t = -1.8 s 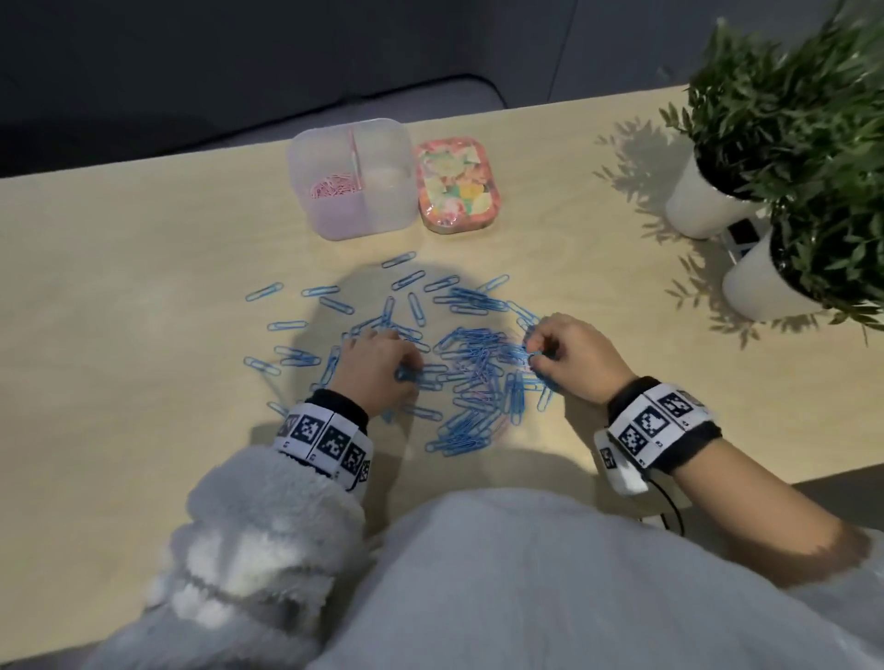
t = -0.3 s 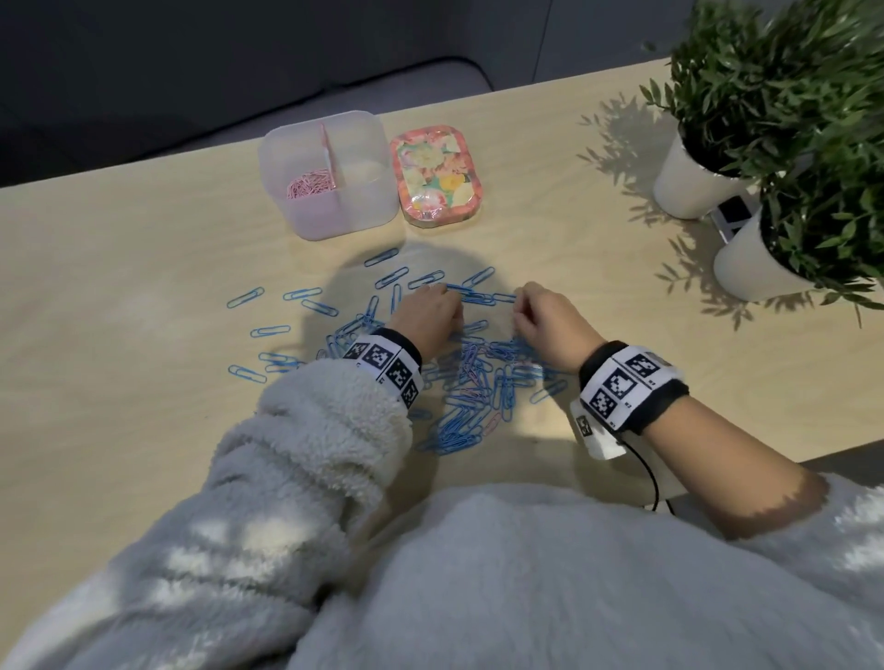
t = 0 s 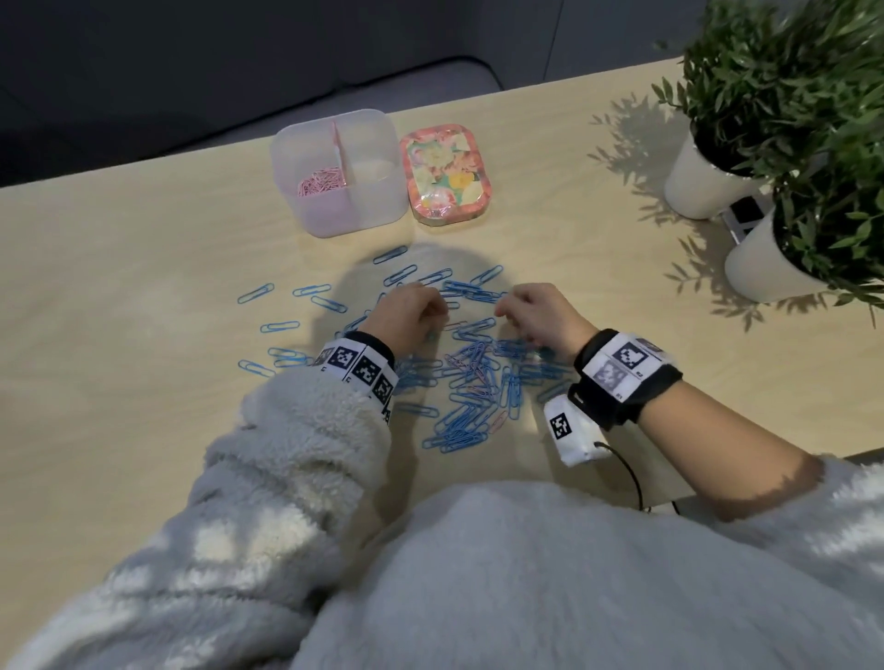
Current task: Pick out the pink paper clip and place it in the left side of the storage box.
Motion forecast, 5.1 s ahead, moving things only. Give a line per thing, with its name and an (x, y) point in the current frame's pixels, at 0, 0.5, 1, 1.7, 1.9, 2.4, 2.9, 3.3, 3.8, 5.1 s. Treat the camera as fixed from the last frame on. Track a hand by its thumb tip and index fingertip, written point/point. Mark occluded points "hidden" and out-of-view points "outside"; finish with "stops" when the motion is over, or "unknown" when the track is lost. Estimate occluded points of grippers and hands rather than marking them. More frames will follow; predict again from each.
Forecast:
left hand: (434, 313)/(442, 310) (438, 311)/(438, 309) (398, 307)/(393, 327) (461, 362)/(463, 357) (458, 352)/(454, 351) (451, 345)/(448, 348) (459, 305)/(464, 320) (479, 325)/(469, 319) (474, 328)/(471, 322) (490, 350)/(485, 355)
right hand: (501, 303)/(501, 319) (501, 314)/(497, 311) (488, 344)/(485, 336) (473, 349)/(472, 345) (474, 335)/(479, 337) (483, 319)/(489, 322) (487, 308)/(490, 316) (525, 318)/(522, 317) (513, 342)/(511, 339) (536, 367)/(537, 362)

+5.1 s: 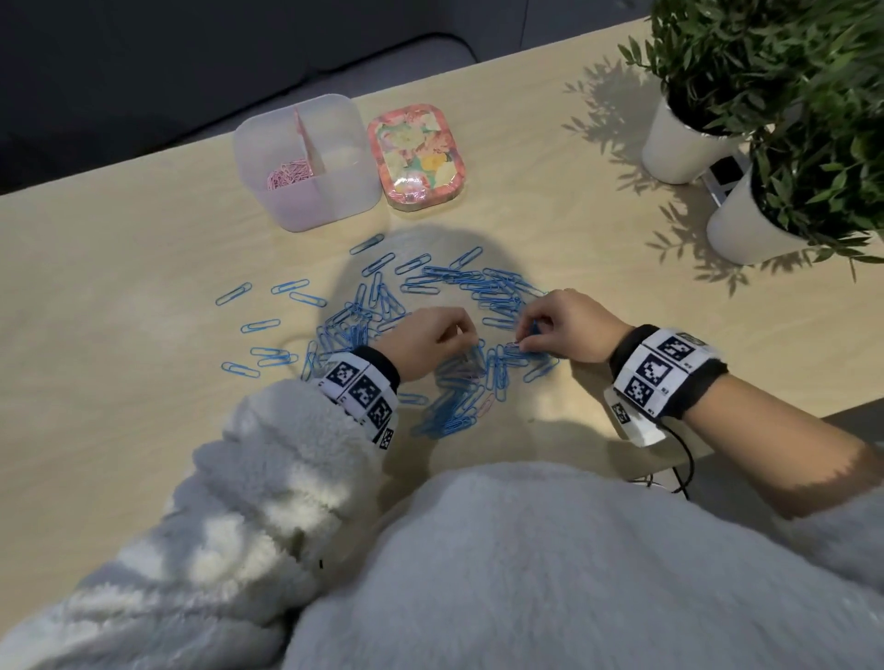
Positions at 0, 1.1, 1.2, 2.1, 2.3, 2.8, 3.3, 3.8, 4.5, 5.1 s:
left hand: (472, 333)/(469, 339) (464, 361)/(455, 366) (466, 375)/(456, 368) (443, 355)/(435, 356) (436, 347)/(429, 352) (437, 359)/(438, 347) (394, 339)/(396, 344) (437, 395)/(416, 391) (311, 332)/(311, 347) (253, 146)/(274, 172)
right hand: (521, 347)/(521, 342) (525, 326)/(528, 325) (526, 321)/(529, 325) (479, 412)/(482, 400) (486, 395)/(496, 396) (545, 322)/(552, 333) (475, 355)/(464, 353) (460, 320)/(473, 328) (337, 146)/(323, 146) (289, 84)/(265, 99)

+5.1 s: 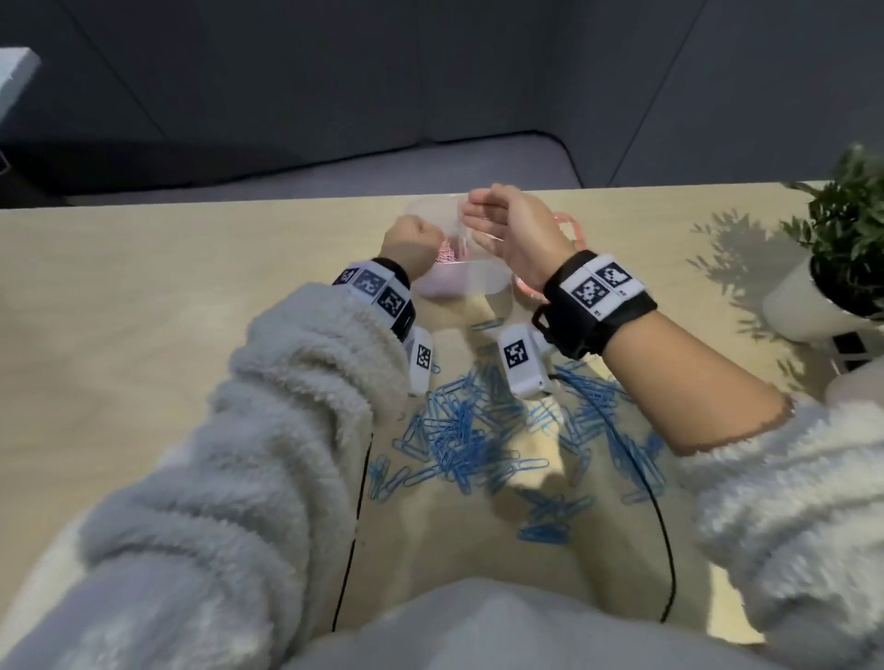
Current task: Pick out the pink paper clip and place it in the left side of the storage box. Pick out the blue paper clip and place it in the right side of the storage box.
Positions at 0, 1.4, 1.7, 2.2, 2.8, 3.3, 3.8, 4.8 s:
bunch of blue paper clips: hidden hidden (534, 394) (527, 373) (502, 217) hidden hidden hidden
bunch of blue paper clips: hidden hidden (503, 390) (493, 383) (478, 355) (493, 223) hidden hidden
left hand: (438, 230)/(441, 252) (491, 389)/(494, 351) (502, 402)/(499, 379) (482, 378)/(484, 373) (469, 358)/(470, 355) (484, 233)/(485, 235) (502, 338)/(499, 320) (520, 399)/(520, 388)
right hand: (489, 191)/(469, 199) (590, 369)/(609, 366) (524, 415)/(532, 378) (529, 383)/(527, 375) (497, 231)/(506, 228) (540, 226)/(517, 225) (652, 513)/(670, 433) (556, 422)/(554, 409)

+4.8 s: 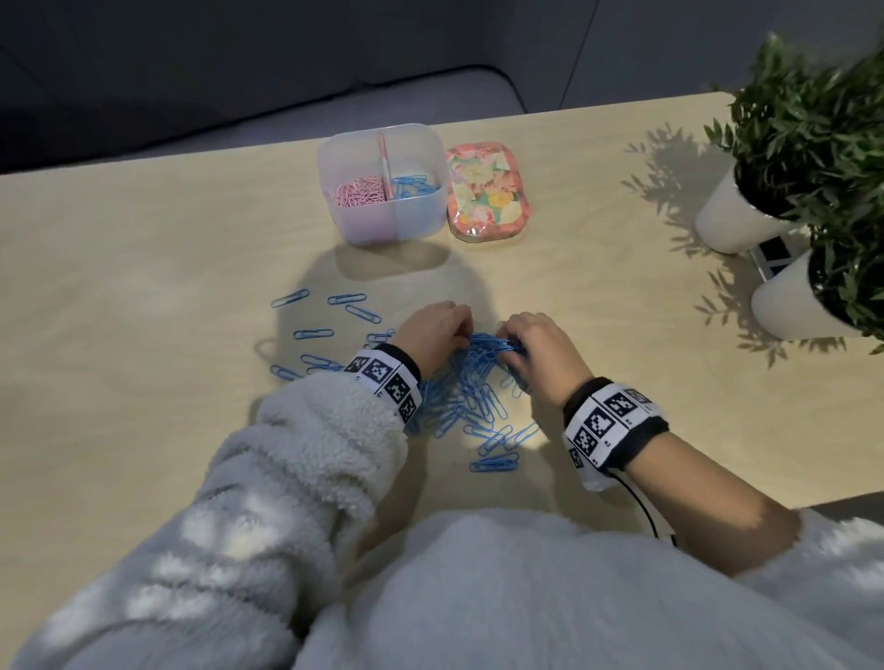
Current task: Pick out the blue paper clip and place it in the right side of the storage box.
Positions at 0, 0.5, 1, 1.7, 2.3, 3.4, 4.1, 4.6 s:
bunch of blue paper clips: (506, 344) (494, 260) hidden hidden hidden hidden hidden hidden
bunch of blue paper clips: (474, 343) (448, 332) (452, 339) (429, 158) hidden hidden hidden hidden
bunch of blue paper clips: hidden hidden hidden hidden hidden (479, 318) (426, 147) hidden
bunch of blue paper clips: hidden hidden hidden hidden hidden (457, 317) (440, 322) (427, 181)
left hand: (463, 339)/(463, 329) (438, 337)/(437, 333) (453, 355)/(445, 340) (430, 180)/(425, 184) (460, 269)/(459, 239) (448, 315)/(453, 304) (432, 325)/(430, 309) (416, 191)/(419, 180)
right hand: (500, 357)/(498, 345) (491, 274)/(507, 269) (435, 156)/(430, 153) (521, 371)/(520, 344) (513, 383)/(517, 344) (482, 327)/(479, 322) (431, 162)/(444, 165) (509, 221)/(503, 234)

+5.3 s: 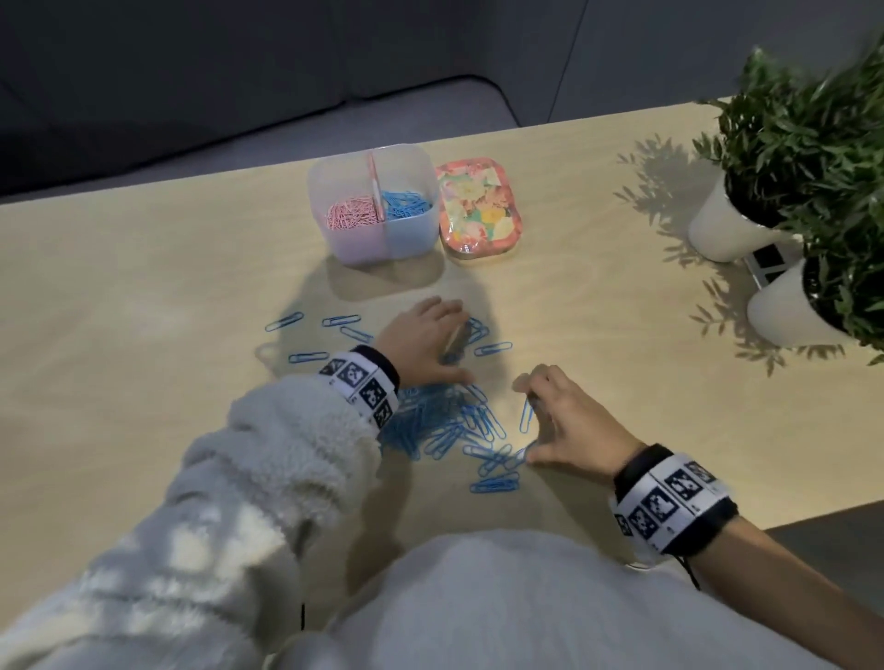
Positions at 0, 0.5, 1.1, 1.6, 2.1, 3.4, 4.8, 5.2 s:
bunch of blue paper clips: hidden hidden (464, 372) (460, 205) hidden hidden hidden hidden
bunch of blue paper clips: hidden hidden (449, 374) (439, 357) (417, 168) hidden hidden hidden
bunch of blue paper clips: hidden hidden hidden hidden hidden (481, 371) (420, 200) hidden
bunch of blue paper clips: hidden hidden hidden hidden hidden (492, 399) (484, 247) (410, 187)
left hand: (471, 378)/(466, 315) (452, 408)/(447, 335) (442, 371)/(445, 366) (426, 363)/(431, 355) (402, 189)/(410, 186) (472, 383)/(478, 353) (411, 180)/(416, 191) (355, 351)/(363, 349)
right hand: (525, 461)/(514, 394) (493, 432)/(498, 341) (489, 400)/(481, 389) (457, 217)/(462, 216) (448, 169)/(446, 186) (490, 404)/(495, 383) (494, 255)/(489, 253) (408, 166)/(402, 152)

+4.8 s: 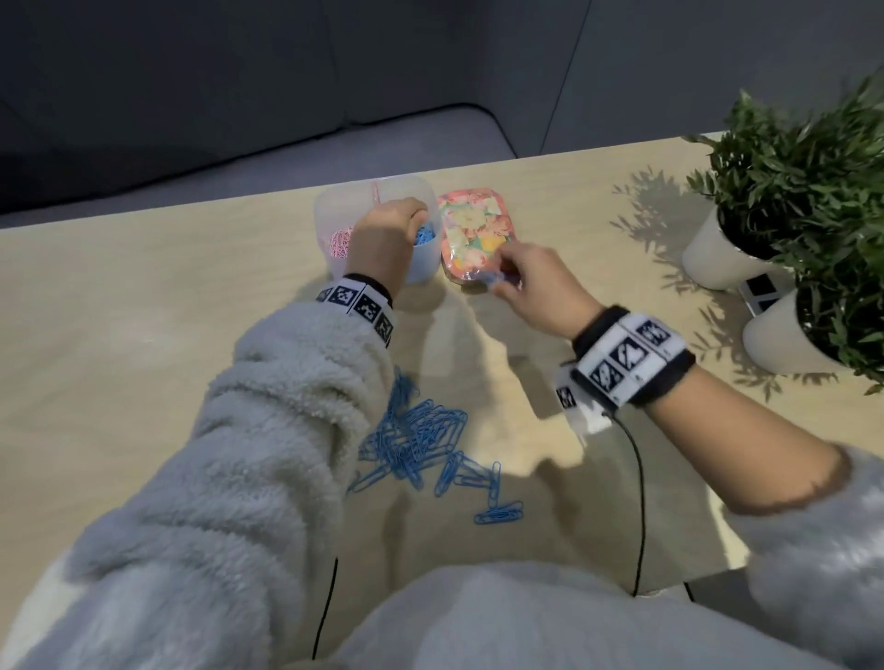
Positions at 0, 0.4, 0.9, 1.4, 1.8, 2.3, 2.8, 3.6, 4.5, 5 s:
bunch of blue paper clips: (488, 276) (414, 217) hidden hidden hidden hidden hidden hidden hidden hidden
bunch of blue paper clips: hidden hidden hidden (329, 406) (339, 402) (343, 376) (420, 211) hidden hidden hidden
bunch of blue paper clips: hidden hidden hidden (365, 397) (387, 391) (412, 223) hidden hidden hidden hidden
bunch of blue paper clips: hidden hidden hidden hidden hidden hidden hidden hidden (353, 464) (386, 415)
bunch of blue paper clips: hidden hidden hidden hidden hidden hidden hidden (316, 486) (330, 466) (363, 439)
left hand: (416, 211)/(420, 221) (358, 378)/(365, 376) (324, 372)/(304, 340) (325, 418)/(329, 393) (330, 413)/(329, 399) (338, 384)/(338, 375) (413, 220)/(416, 206) (324, 519)/(292, 479) (328, 483)/(322, 459) (356, 448)/(353, 443)
right hand: (497, 285)/(492, 282) (412, 197)/(407, 183) (348, 347)/(339, 335) (379, 410)/(354, 380) (386, 383)/(383, 379) (414, 211)/(420, 209) (466, 260)/(455, 266) (353, 392)/(348, 372) (380, 481)/(374, 466) (393, 414)/(387, 411)

